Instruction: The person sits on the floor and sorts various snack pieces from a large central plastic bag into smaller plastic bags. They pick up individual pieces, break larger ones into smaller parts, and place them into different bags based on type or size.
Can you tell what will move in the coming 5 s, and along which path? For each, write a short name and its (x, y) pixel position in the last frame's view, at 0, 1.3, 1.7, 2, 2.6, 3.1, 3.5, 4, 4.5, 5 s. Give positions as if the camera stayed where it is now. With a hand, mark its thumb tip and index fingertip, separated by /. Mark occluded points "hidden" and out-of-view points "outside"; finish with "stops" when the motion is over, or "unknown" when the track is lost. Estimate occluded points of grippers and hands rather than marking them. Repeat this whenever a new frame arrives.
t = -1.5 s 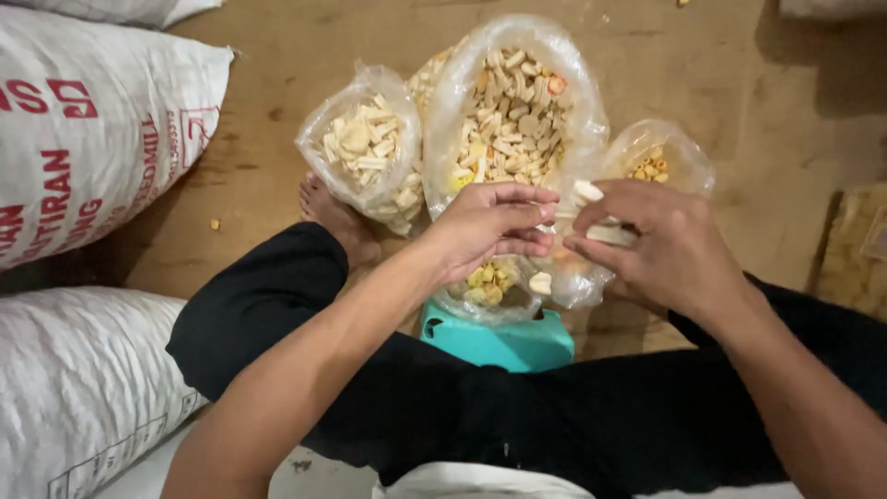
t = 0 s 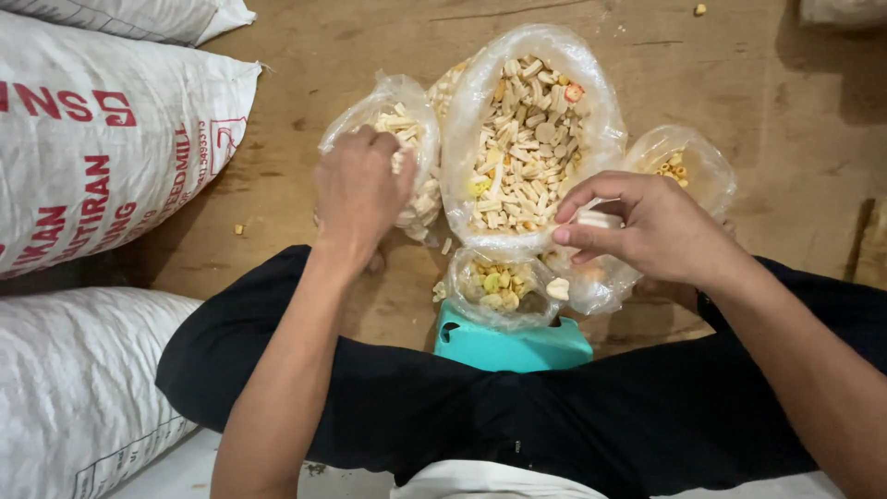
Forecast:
handful of pale snack pieces: (596, 219) (609, 203) (619, 190) (602, 201) (572, 220) (587, 212) (557, 202) (435, 143) hidden hidden
round white cracker: (557, 288) (557, 288) (557, 288) (557, 288) (557, 288) (557, 288) (557, 288) (557, 288) (541, 250) (518, 195)
left hand: (413, 157)/(395, 157) (475, 193)/(466, 169) (421, 171)/(400, 136) (534, 218)/(549, 184) (542, 220)/(543, 217) (385, 154)/(357, 90) (533, 223)/(543, 154) (443, 185)/(422, 109) (407, 196)/(373, 116) (502, 203)/(476, 167)
right hand: (560, 241)/(556, 223) (577, 211)/(561, 195) (592, 192)/(575, 175) (587, 209)/(559, 187) (560, 245)/(554, 156) (592, 224)/(549, 173) (571, 213)/(567, 138) (541, 271)/(530, 249) (550, 276)/(543, 277) (511, 205)/(511, 186)

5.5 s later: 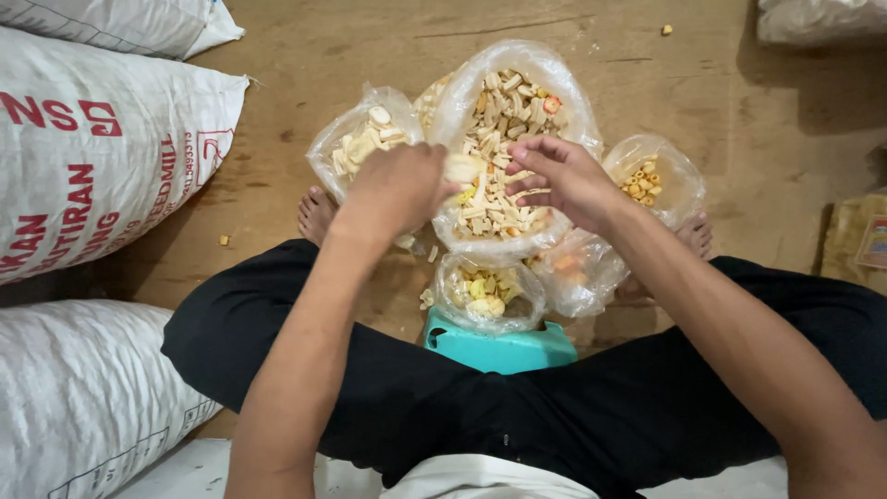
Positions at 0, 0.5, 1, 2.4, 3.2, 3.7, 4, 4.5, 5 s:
bunch of pale snack sticks: hidden hidden hidden (591, 123) (584, 112) (587, 97) (565, 113) (550, 141) (587, 128)
pale snack stick: hidden hidden hidden (555, 145) (535, 130) (413, 136) hidden hidden hidden
left hand: (456, 192)/(435, 172) (387, 168)/(356, 153) (392, 200)/(369, 166) (538, 187)/(526, 154) (516, 140)/(501, 117) (416, 147)/(408, 123) (392, 142)/(377, 117) (528, 184)/(525, 124) (472, 145)/(465, 104)
right hand: (515, 152)/(511, 153) (504, 240)/(498, 201) (496, 238)/(466, 213) (579, 147)/(579, 129) (557, 137)/(547, 114) (561, 121)/(552, 95) (545, 142)/(533, 119) (537, 175)/(525, 160) (564, 156)/(549, 134)

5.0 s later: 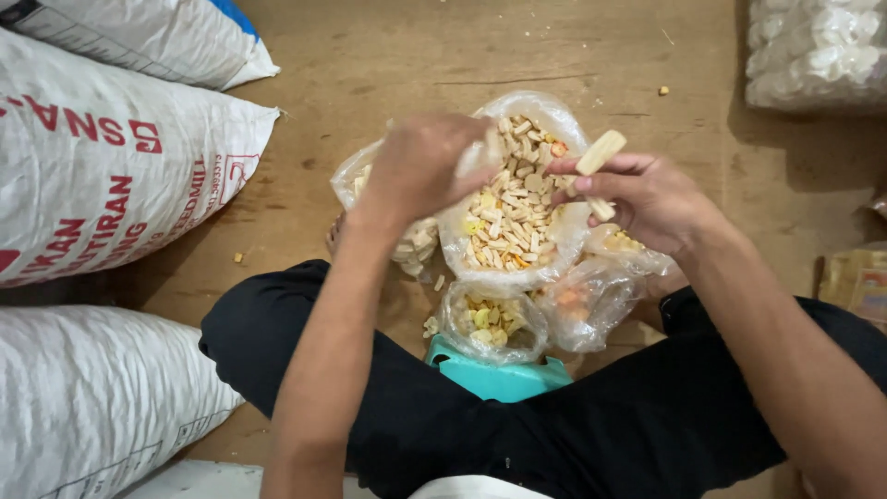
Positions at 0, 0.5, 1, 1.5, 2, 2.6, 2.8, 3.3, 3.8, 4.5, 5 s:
bunch of pale snack sticks: (597, 162) (595, 164) (558, 187) hidden hidden hidden hidden (564, 182) hidden hidden hidden
left hand: (492, 173)/(488, 137) (419, 173)/(404, 124) (577, 206)/(575, 168) (503, 203)/(496, 201) (499, 191)/(485, 165) (514, 207)/(507, 161) (437, 199)/(416, 159) (511, 216)/(512, 153) (513, 194)/(505, 182) (420, 222)/(403, 188) (447, 209)/(432, 174)
right hand: (576, 186)/(563, 166) (573, 192)/(563, 171) (528, 211)/(538, 211) (531, 237)/(523, 212) (531, 211)/(533, 192) (554, 174)/(557, 148) (573, 189)/(564, 148) (569, 200)/(556, 151) (547, 178)/(558, 145) (520, 211)/(517, 189) (509, 225)/(503, 212)

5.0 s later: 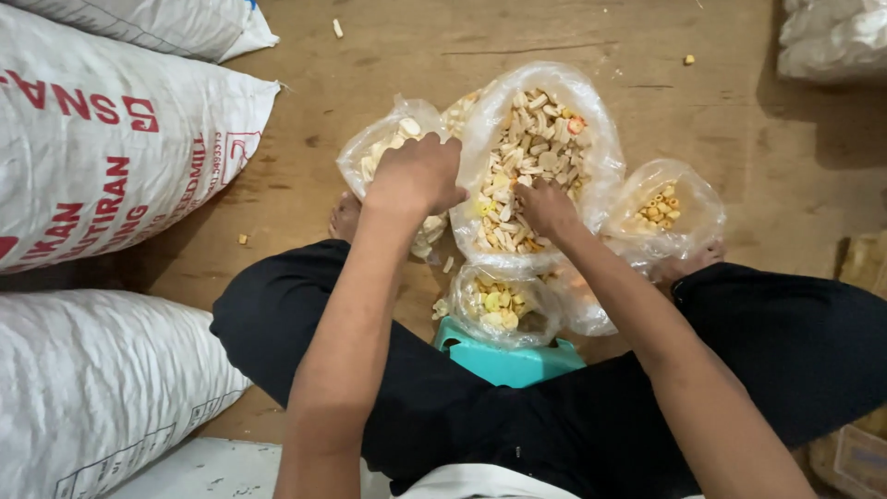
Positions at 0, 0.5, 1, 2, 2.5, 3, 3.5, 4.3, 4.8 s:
few pale snack sticks: hidden (545, 168) (586, 153) (575, 160) (594, 157) (613, 154) (620, 145) (593, 135) (576, 132)
left hand: (466, 194)/(449, 155) (473, 193)/(459, 157) (575, 174)/(547, 168) (487, 175)/(494, 120) (536, 171)/(541, 166) (409, 158)/(401, 164) (467, 175)/(471, 126) (581, 145)/(573, 126) (572, 148)/(558, 127)
right hand: (525, 207)/(518, 193) (544, 180)/(541, 162) (571, 174)/(568, 159) (571, 194)/(554, 144) (574, 189)/(548, 168) (599, 168)/(581, 138) (610, 159)/(611, 142) (601, 154)/(605, 122) (592, 137)/(591, 124)

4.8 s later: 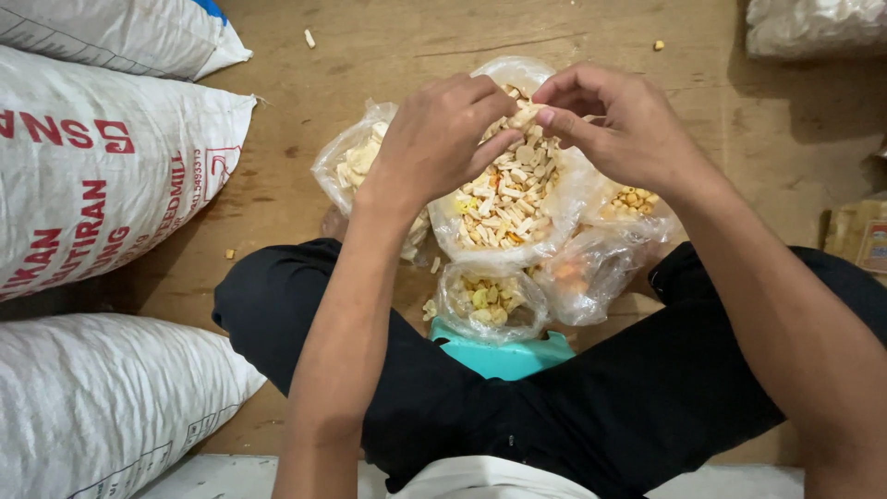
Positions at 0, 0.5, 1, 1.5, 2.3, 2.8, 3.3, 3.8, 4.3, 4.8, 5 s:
few pale snack sticks: (524, 116) (516, 124) (416, 147) hidden hidden hidden hidden hidden hidden hidden hidden
handful of cream snack sticks: hidden hidden hidden hidden hidden (504, 188) (565, 126) (571, 106) (589, 95) (593, 91) (593, 86)
short cream snack stick: hidden hidden hidden hidden hidden hidden hidden (526, 148) (487, 135) (402, 131) hidden
left hand: (521, 133)/(506, 113) (513, 141)/(502, 115) (414, 158)/(388, 160) (409, 192)/(384, 170) (439, 178)/(415, 158) (445, 186)/(423, 164) (533, 192)/(524, 102) (534, 166)/(534, 132) (487, 153)/(496, 129) (413, 142)/(409, 115) (383, 148)/(358, 119)
right hand: (538, 120)/(537, 108) (527, 135)/(526, 127) (527, 155)/(527, 137) (568, 192)/(561, 172) (477, 224)/(472, 200) (494, 209)/(488, 194) (541, 136)/(537, 127) (542, 117)/(545, 100) (556, 107)/(561, 86) (562, 106)/(573, 75) (559, 104)/(570, 73)

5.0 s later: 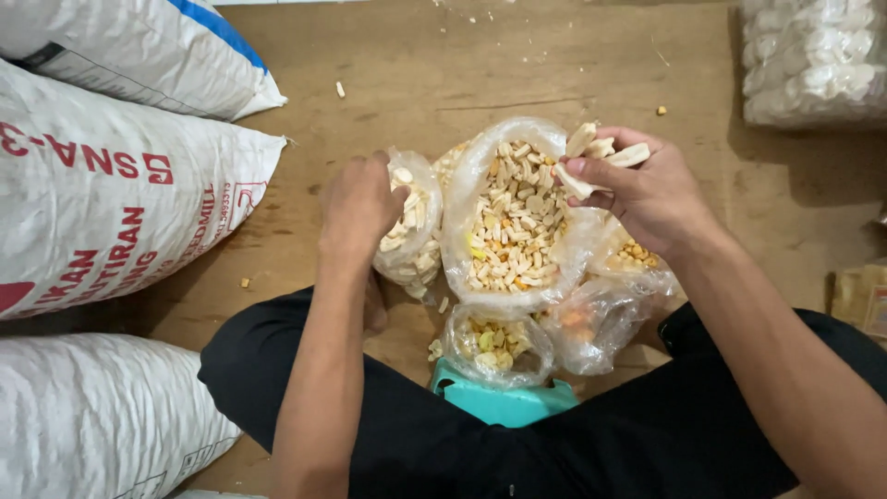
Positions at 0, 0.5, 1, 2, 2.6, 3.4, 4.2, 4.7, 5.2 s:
handful of cream snack sticks: (599, 152) (559, 187) (576, 183) (583, 181) (566, 193) (568, 206) (531, 205) (430, 206) hidden
left hand: (406, 194)/(384, 167) (542, 200)/(548, 150) (427, 189)/(426, 174) (526, 211)/(516, 171) (484, 198)/(471, 165) (429, 195)/(434, 181) (518, 213)/(518, 193) (425, 213)/(413, 201) (437, 258)/(413, 223)
right hand: (569, 166)/(579, 140) (533, 202)/(534, 171) (548, 199)/(549, 166) (549, 188)/(544, 176) (533, 210)/(526, 190) (523, 218)/(536, 224) (521, 217)/(511, 211) (537, 230)/(529, 208) (537, 254)/(533, 251)

